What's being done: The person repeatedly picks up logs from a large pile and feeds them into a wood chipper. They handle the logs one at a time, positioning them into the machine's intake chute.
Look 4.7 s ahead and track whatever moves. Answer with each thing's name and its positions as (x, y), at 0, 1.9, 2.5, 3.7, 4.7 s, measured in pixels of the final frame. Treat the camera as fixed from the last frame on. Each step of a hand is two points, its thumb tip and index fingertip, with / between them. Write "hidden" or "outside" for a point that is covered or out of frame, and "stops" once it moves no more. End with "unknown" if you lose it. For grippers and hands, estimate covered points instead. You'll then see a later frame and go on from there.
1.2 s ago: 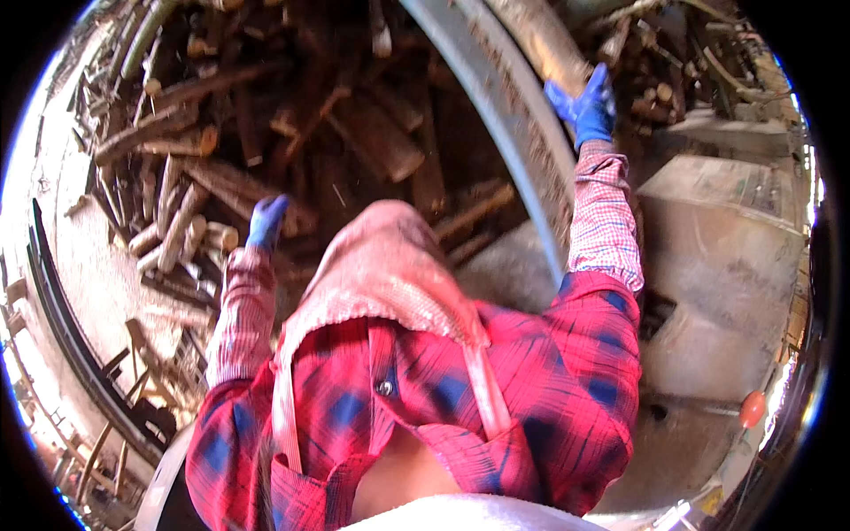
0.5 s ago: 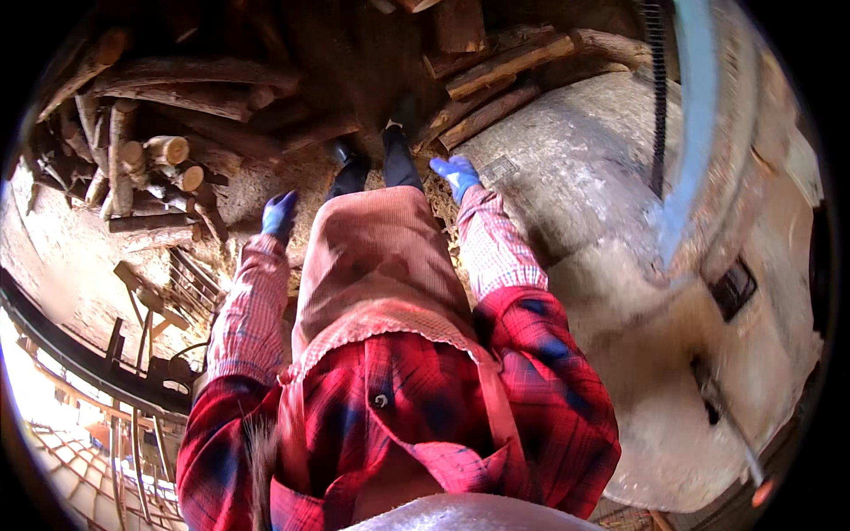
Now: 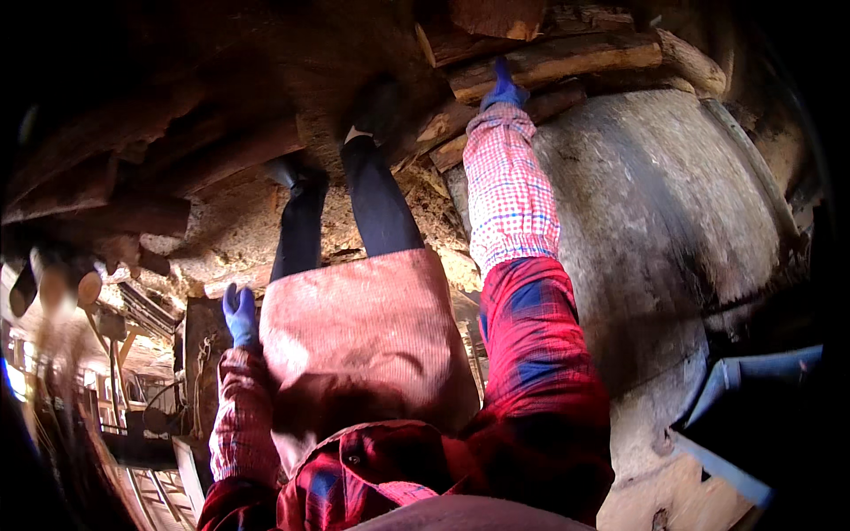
long orange-brown log: (558, 62) hidden (776, 237) stops
slim reddish log: (547, 105) (547, 105) (547, 105) (481, 182) hidden
thick rough-barked log: (438, 129) (438, 129) (438, 129) (390, 197) hidden

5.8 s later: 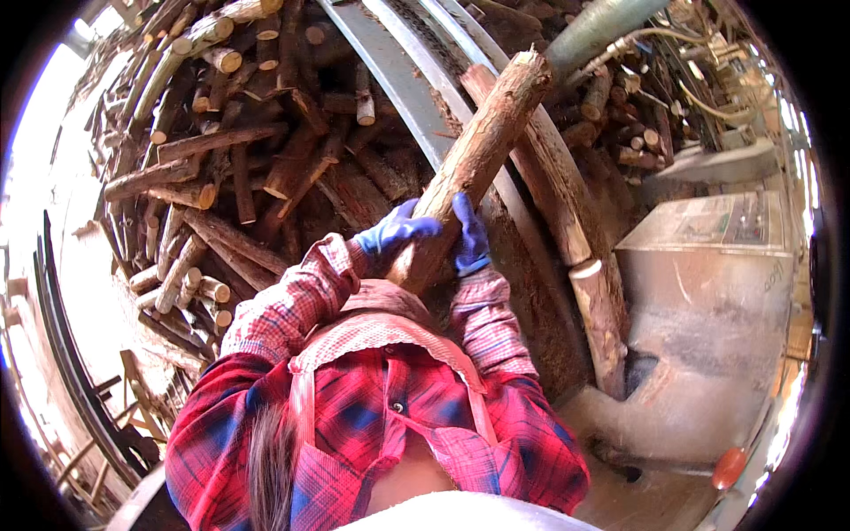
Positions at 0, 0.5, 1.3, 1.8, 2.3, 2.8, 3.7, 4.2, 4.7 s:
thick rough-barked log: (471, 166) (471, 3) (456, 60) (456, 60) (456, 60) (456, 60) (456, 60) (456, 60) hidden
thin knotty log: (364, 93) (364, 93) (364, 93) (356, 89) (292, 171) (308, 85) (433, 30) (441, 48) (441, 48)
left hand: (439, 225)/(448, 206) (333, 197)/(315, 190) (300, 259)/(302, 262) (290, 336)/(292, 340) (295, 183)/(307, 186) (330, 100)/(327, 94) (305, 193)/(299, 192) (324, 149)/(314, 135) (359, 106)/(357, 104)
right hand: (464, 195)/(446, 185) outside (333, 145)/(353, 126) (357, 119)/(378, 115) (326, 237)/(334, 228) (330, 160)/(346, 128) (458, 69)/(471, 47) (400, 106)/(413, 73) (400, 112)/(410, 85)

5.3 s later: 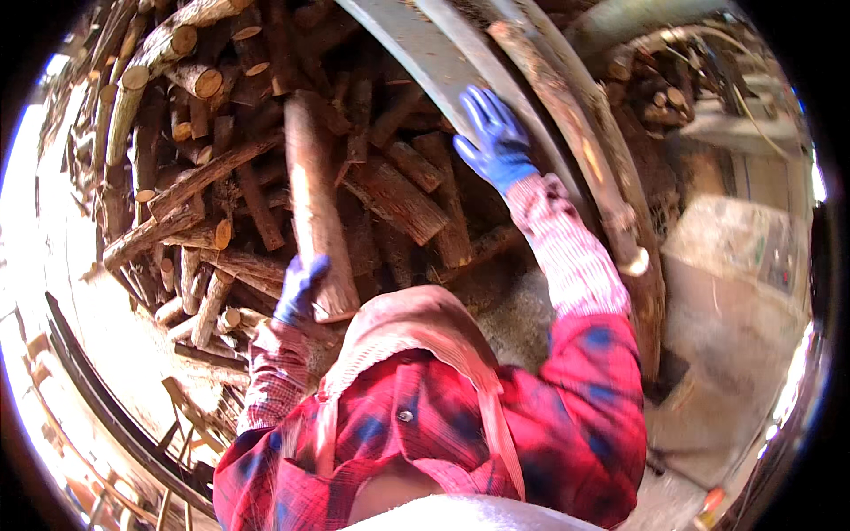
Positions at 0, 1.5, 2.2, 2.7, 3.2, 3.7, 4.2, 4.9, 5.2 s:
thick reddish-brown log: (316, 199) outside (611, 252) stops
log with shaggy peeling bark: hidden hidden (323, 130) (355, 113) (355, 132) (334, 249) (329, 179) (567, 34) (519, 61)
left hand: (323, 256)/(324, 245) (336, 226)/(330, 215) (361, 239)/(350, 236) (376, 154)/(351, 149) (373, 166)/(384, 164) (361, 317)/(377, 301) (348, 214)/(326, 162) (486, 72)/(447, 20) (331, 242)/(306, 229)
right hand: (457, 139)/(467, 96) outside (460, 151)/(466, 98) (472, 162)/(473, 120) (471, 157)/(471, 120) (358, 209)/(351, 215) (411, 163)/(388, 154) (551, 61)/(585, 11) (546, 122)/(569, 80)

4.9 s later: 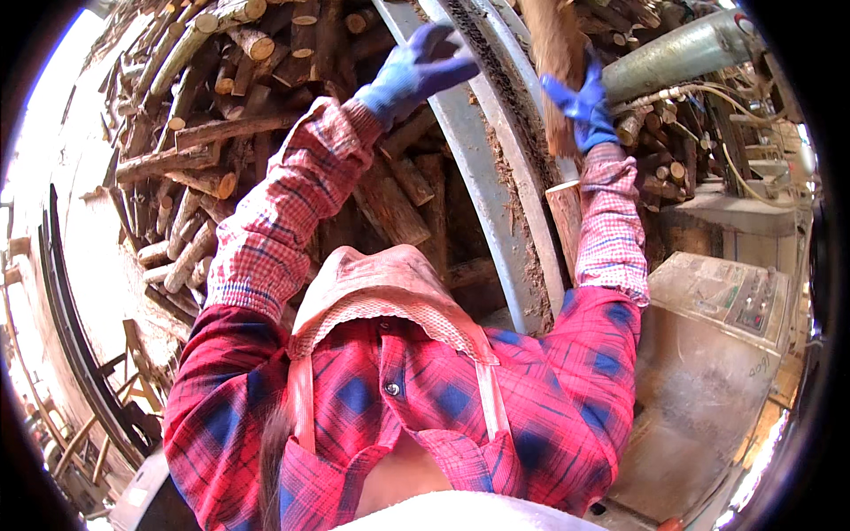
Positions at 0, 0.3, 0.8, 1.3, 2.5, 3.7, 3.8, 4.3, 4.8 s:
log with shaggy peeling bark: (555, 66) (522, 94) (521, 133) (521, 133) (593, 226) hidden hidden hidden hidden
pale streaked log: (411, 116) (411, 116) (411, 116) (438, 125) (656, 353) (571, 124) (566, 120) (532, 147) (532, 147)
left hand: (468, 72)/(455, 37) (324, 206)/(307, 194) (325, 262)/(319, 259) (314, 342)/(315, 345) (579, 220)/(610, 189) (530, 55)/(534, 27) (487, 49)/(486, 38) (295, 253)/(296, 262) (319, 334)/(320, 336)
right hand: (537, 85)/(577, 52) (535, 149)/(565, 119) (383, 177)/(396, 155) (414, 139)/(419, 145) (616, 353)/(670, 361) (529, 116)/(575, 75) (546, 125)/(587, 92) (448, 172)/(470, 135) (409, 203)/(431, 182)

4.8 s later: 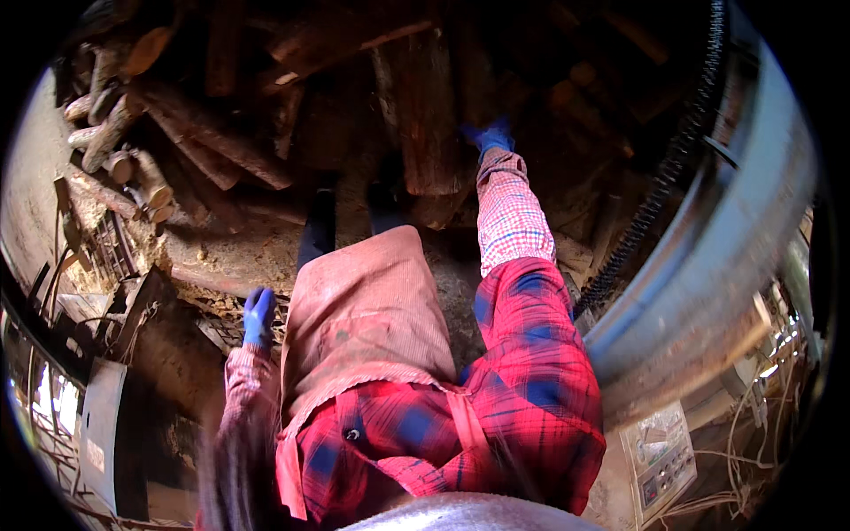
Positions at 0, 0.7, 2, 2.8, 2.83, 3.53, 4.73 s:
short smooth brown log: (475, 90) (434, 174) (746, 294) (661, 382) (661, 382) (661, 382) hidden
stout brown log: (332, 33) (332, 33) (332, 33) (328, 27) (328, 26) (436, 200) hidden
long tapered brown log: (219, 137) (219, 137) (219, 137) (219, 137) (219, 137) (219, 137) (319, 144)
left hand: (271, 293)/(271, 289) (296, 239)/(306, 223) (248, 223)/(238, 204) (300, 58)/(312, 42) (310, 60)/(317, 42) (443, 157)/(445, 178) (281, 134)/(312, 122)
right hand: (453, 126)/(497, 106) (435, 242)/(414, 221) (673, 338)/(727, 330) (370, 58)/(370, 57) (375, 48)/(370, 47) (384, 283)/(393, 262) (424, 139)/(452, 124)

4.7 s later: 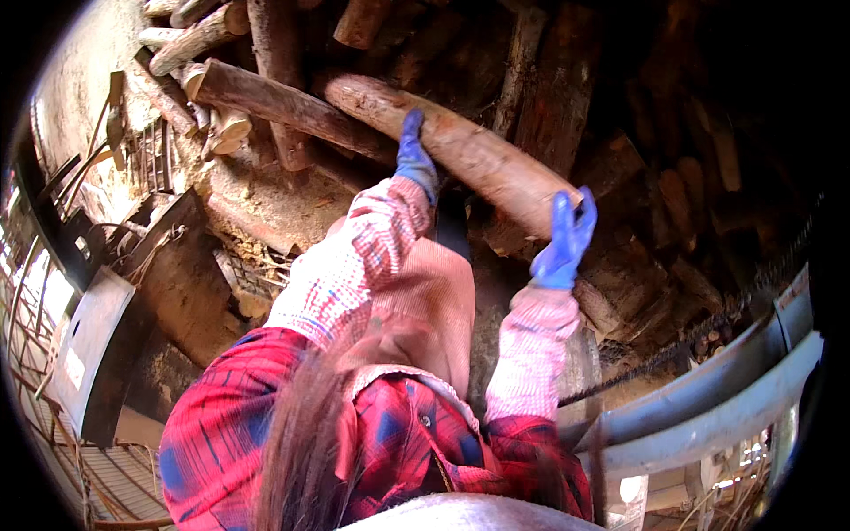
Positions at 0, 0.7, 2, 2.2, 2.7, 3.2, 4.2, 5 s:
long tapered brown log: (452, 146) outside outside outside outside outside hidden hidden
dark log with pale cut end: (292, 106) (292, 106) (292, 106) (292, 106) (292, 106) (444, 190) outside outside
left hand: (407, 113)/(439, 113) (525, 509)/(571, 466) (301, 199)/(302, 199) (316, 231)/(315, 226) (366, 194)/(331, 179) (357, 181)/(335, 155) outside/(632, 502) (352, 261)/(343, 263)
right hand: (559, 194)/(580, 186) (683, 293)/(679, 247) (642, 468)/(677, 485) (596, 406)/(658, 388) (404, 211)/(449, 167) (452, 198)/(475, 164) unknown

